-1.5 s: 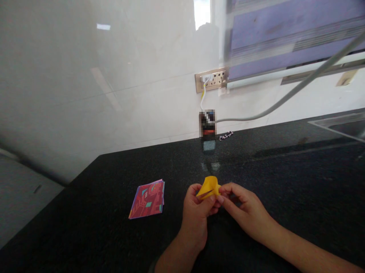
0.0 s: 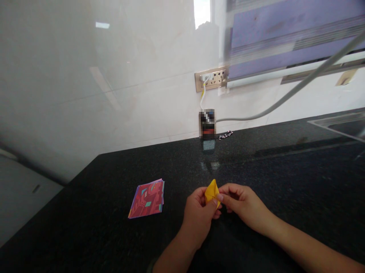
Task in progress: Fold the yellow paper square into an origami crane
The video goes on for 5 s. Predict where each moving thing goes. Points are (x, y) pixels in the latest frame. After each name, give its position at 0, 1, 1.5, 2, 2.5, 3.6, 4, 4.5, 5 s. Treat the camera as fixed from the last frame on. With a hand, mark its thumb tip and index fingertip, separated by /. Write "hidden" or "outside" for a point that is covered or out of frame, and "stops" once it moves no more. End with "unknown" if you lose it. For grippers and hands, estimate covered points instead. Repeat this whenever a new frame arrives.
yellow folded origami paper: (212, 193) (214, 194) (215, 195) (216, 195) (216, 196) (217, 198) (214, 195) (214, 198) (216, 200)
left hand: (222, 198)/(218, 192) (221, 198)/(221, 192) (222, 201)/(222, 193) (223, 203)/(223, 192) (223, 205)/(223, 192) (222, 205)/(223, 192) (207, 193)/(202, 180) (210, 191)/(213, 190) (214, 192)/(216, 193)
right hand: (218, 196)/(215, 198) (216, 197)/(218, 203) (217, 196)/(221, 203) (218, 195)/(223, 202) (218, 194)/(224, 201) (223, 186)/(223, 188) (218, 202)/(222, 209) (214, 201)/(223, 212) (218, 192)/(218, 200)

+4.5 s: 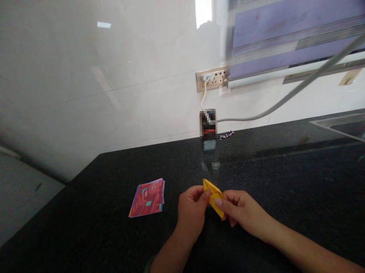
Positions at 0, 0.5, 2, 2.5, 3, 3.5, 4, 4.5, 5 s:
yellow folded origami paper: (214, 198) (216, 201) (218, 202) (221, 207) (219, 200) (217, 198) stops
left hand: (210, 191)/(213, 190) (214, 193)/(216, 193) (211, 193)/(207, 194) (222, 201)/(222, 206) (218, 194)/(220, 201) (218, 195)/(221, 202) (216, 195)/(219, 200) (216, 192)/(218, 197) (216, 192)/(218, 200)
right hand: (215, 201)/(223, 212) (219, 192)/(218, 200) (218, 195)/(222, 204) (222, 191)/(218, 190) (223, 194)/(220, 191) (223, 191)/(219, 193) (224, 188)/(218, 193) (219, 193)/(222, 198) (218, 194)/(217, 193)

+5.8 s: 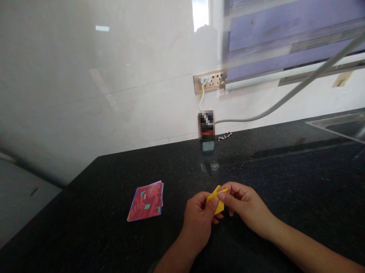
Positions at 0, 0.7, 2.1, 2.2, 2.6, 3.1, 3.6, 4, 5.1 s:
yellow folded origami paper: (217, 200) (221, 209) (219, 207) (219, 207) (219, 206) (216, 206) (214, 203) stops
left hand: (218, 197)/(220, 203) (224, 206)/(227, 204) (216, 197)/(224, 200) (217, 198)/(224, 201) (220, 200)/(227, 203) (217, 199)/(223, 200) (215, 196)/(220, 195) (213, 193)/(219, 193) (214, 195)/(221, 192)

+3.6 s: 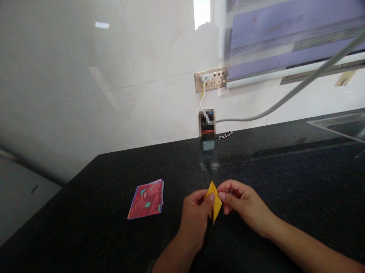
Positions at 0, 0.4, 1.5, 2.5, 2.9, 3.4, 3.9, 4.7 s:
yellow folded origami paper: (214, 202) (214, 200) (216, 200) (217, 201) (216, 201) (220, 208) (221, 213) (223, 215)
left hand: (215, 194)/(220, 194) (213, 192)/(220, 192) (215, 194)/(221, 191) (218, 195)/(224, 193) (218, 195)/(223, 194) (221, 202)/(229, 207) (224, 208)/(229, 216) (228, 210)/(235, 216)
right hand: (218, 194)/(219, 195) (216, 195)/(220, 198) (219, 193)/(214, 196) (218, 195)/(214, 196) (219, 195)/(215, 199) (220, 195)/(220, 196) (223, 201)/(220, 204) (223, 205)/(224, 209)

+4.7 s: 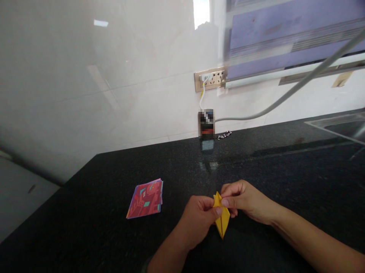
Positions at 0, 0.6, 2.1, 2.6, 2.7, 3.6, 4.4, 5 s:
yellow folded origami paper: (222, 214) (222, 215) (222, 215) (224, 218) (224, 217) (221, 210) (217, 193) (220, 191)
left hand: (227, 209)/(234, 215) (228, 207)/(235, 214) (227, 211)/(234, 218) (227, 213)/(234, 220) (227, 213)/(234, 222) (222, 206)/(228, 215) (223, 200)/(225, 206) (219, 197)/(223, 206)
right hand: (222, 204)/(223, 208) (221, 201)/(225, 206) (219, 194)/(227, 202) (218, 200)/(225, 206) (220, 187)/(225, 201) (219, 194)/(219, 199) (217, 195)/(218, 201) (220, 190)/(220, 194)

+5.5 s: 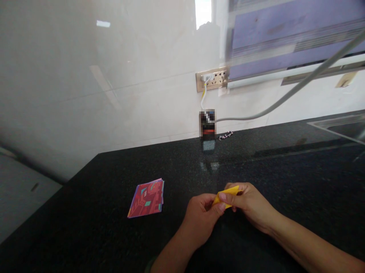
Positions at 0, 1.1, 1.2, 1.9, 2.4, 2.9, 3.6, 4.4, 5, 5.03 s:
yellow folded origami paper: (226, 196) (226, 195) (222, 200) (214, 194) (214, 197) (220, 201) (220, 196) (215, 187) (210, 191) (211, 191)
left hand: (224, 204)/(228, 212) (203, 183)/(214, 198) (209, 187)/(220, 202) (218, 195)/(220, 196) (216, 194)/(218, 198) (224, 203)/(226, 206) (214, 197)/(216, 202) (197, 184)/(194, 197) (207, 188)/(211, 191) (207, 188)/(211, 191)
right hand: (220, 194)/(223, 203) (231, 193)/(221, 190) (231, 198)/(218, 193) (217, 197)/(222, 205) (216, 203)/(219, 206) (220, 193)/(221, 198) (224, 185)/(225, 196) (226, 181)/(229, 189) (224, 189)/(221, 181) (224, 192)/(221, 182)

